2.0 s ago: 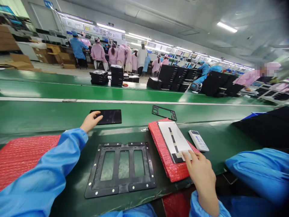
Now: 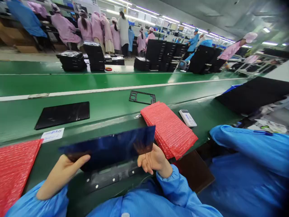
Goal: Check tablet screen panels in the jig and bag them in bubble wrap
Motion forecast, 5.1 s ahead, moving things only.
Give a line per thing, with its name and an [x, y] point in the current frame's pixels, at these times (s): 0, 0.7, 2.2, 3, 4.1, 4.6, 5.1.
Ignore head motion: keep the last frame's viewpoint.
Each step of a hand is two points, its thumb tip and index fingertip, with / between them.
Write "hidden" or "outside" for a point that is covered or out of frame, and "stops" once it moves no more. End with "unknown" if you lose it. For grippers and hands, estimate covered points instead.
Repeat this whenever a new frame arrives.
tablet screen panel: [110, 149] [115, 138] [121, 134] [144, 118] [118, 156] stops
black plastic tablet frame: [142, 98] [142, 98] hidden [116, 155] hidden hidden hidden
left hand: [92, 155]/[91, 157] [86, 119]/[100, 132] unknown
right hand: [146, 140]/[138, 163] [140, 138]/[136, 134] [146, 137]/[143, 133] [159, 131]/[158, 130] [138, 151]/[144, 137] stops

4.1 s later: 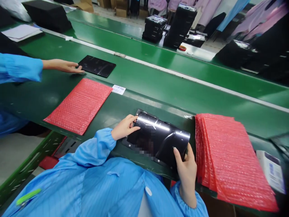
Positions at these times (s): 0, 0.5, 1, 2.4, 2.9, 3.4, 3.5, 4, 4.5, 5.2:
tablet screen panel: [158, 138] [159, 137] [160, 137] [166, 140] [173, 142] [179, 129] [172, 126] [169, 126] [170, 104] [172, 84]
left hand: [139, 127]/[141, 119] [139, 128]/[140, 119] [138, 129]/[139, 120] [139, 135]/[140, 119] [141, 125]/[141, 117] [131, 109]/[132, 106] [129, 108]/[131, 105] [137, 122]/[136, 115] unknown
right hand: [175, 149]/[187, 141] [175, 149]/[188, 142] [174, 148]/[186, 142] [163, 139]/[171, 128] [163, 128]/[165, 122] [198, 147]/[191, 135] [191, 148]/[180, 136] [182, 146]/[178, 134] [193, 167]/[192, 153] [259, 177]/[248, 165]

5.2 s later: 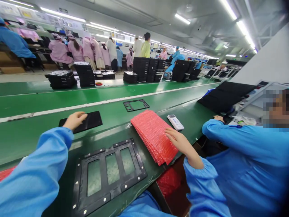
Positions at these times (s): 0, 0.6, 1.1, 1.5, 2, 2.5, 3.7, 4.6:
tablet screen panel: [84, 122] outside stops
tablet screen panel: hidden hidden hidden hidden [122, 136] [115, 147] [114, 158] [109, 152]
black plastic tablet frame: [136, 105] [136, 105] [136, 105] [136, 105] [136, 105] [136, 105] [136, 105] [104, 111]
red bubble wrap bag: [156, 134] [150, 134] [144, 138] [125, 149] [92, 167] outside outside outside
left hand: [90, 115]/[86, 114] [144, 131]/[149, 132] [138, 137]/[141, 135] [117, 146]/[119, 141] [79, 167]/[80, 161] outside [82, 153]/[85, 150] [100, 114]/[90, 111]
right hand: [166, 135]/[162, 132] [151, 133]/[157, 124] [148, 135]/[150, 126] [144, 145]/[146, 129] [124, 156]/[125, 137] [124, 146]/[128, 133] [120, 162]/[112, 165] [131, 144]/[129, 137]

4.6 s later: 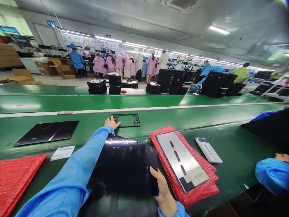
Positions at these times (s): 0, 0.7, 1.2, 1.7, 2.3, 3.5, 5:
tablet screen panel: [124, 168] [130, 161] [157, 141] [150, 151] [122, 188] [125, 188] [122, 190]
black plastic tablet frame: [126, 120] [112, 139] [115, 194] [115, 195] hidden hidden hidden
left hand: [121, 122]/[113, 117] [93, 140]/[98, 135] [89, 186]/[95, 173] [96, 184]/[96, 170] [96, 184]/[98, 168] [98, 190]/[97, 178] [102, 201]/[98, 178]
right hand: [149, 167]/[147, 156] [154, 167]/[153, 155] [163, 180]/[174, 162] [164, 178]/[167, 163] [143, 185]/[149, 165] [144, 187]/[151, 169] [122, 181]/[121, 170]

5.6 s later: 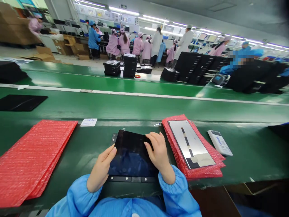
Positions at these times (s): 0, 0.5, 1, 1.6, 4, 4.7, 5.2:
tablet screen panel: [133, 154] [129, 142] [130, 141] [132, 143] [93, 101] stops
tablet screen panel: [190, 143] [190, 143] [190, 143] [190, 143] [133, 144] [139, 144] [139, 145]
left hand: [117, 148]/[120, 142] [101, 140]/[104, 133] [101, 142]/[105, 133] [115, 148]/[116, 142] [120, 145]/[118, 145] [126, 141]/[131, 140] [125, 143]/[130, 140]
right hand: [148, 143]/[146, 136] [158, 157]/[152, 150] [156, 157]/[151, 161] [159, 152]/[155, 157] [172, 150]/[158, 172] [157, 149]/[154, 142] [157, 151]/[154, 142]

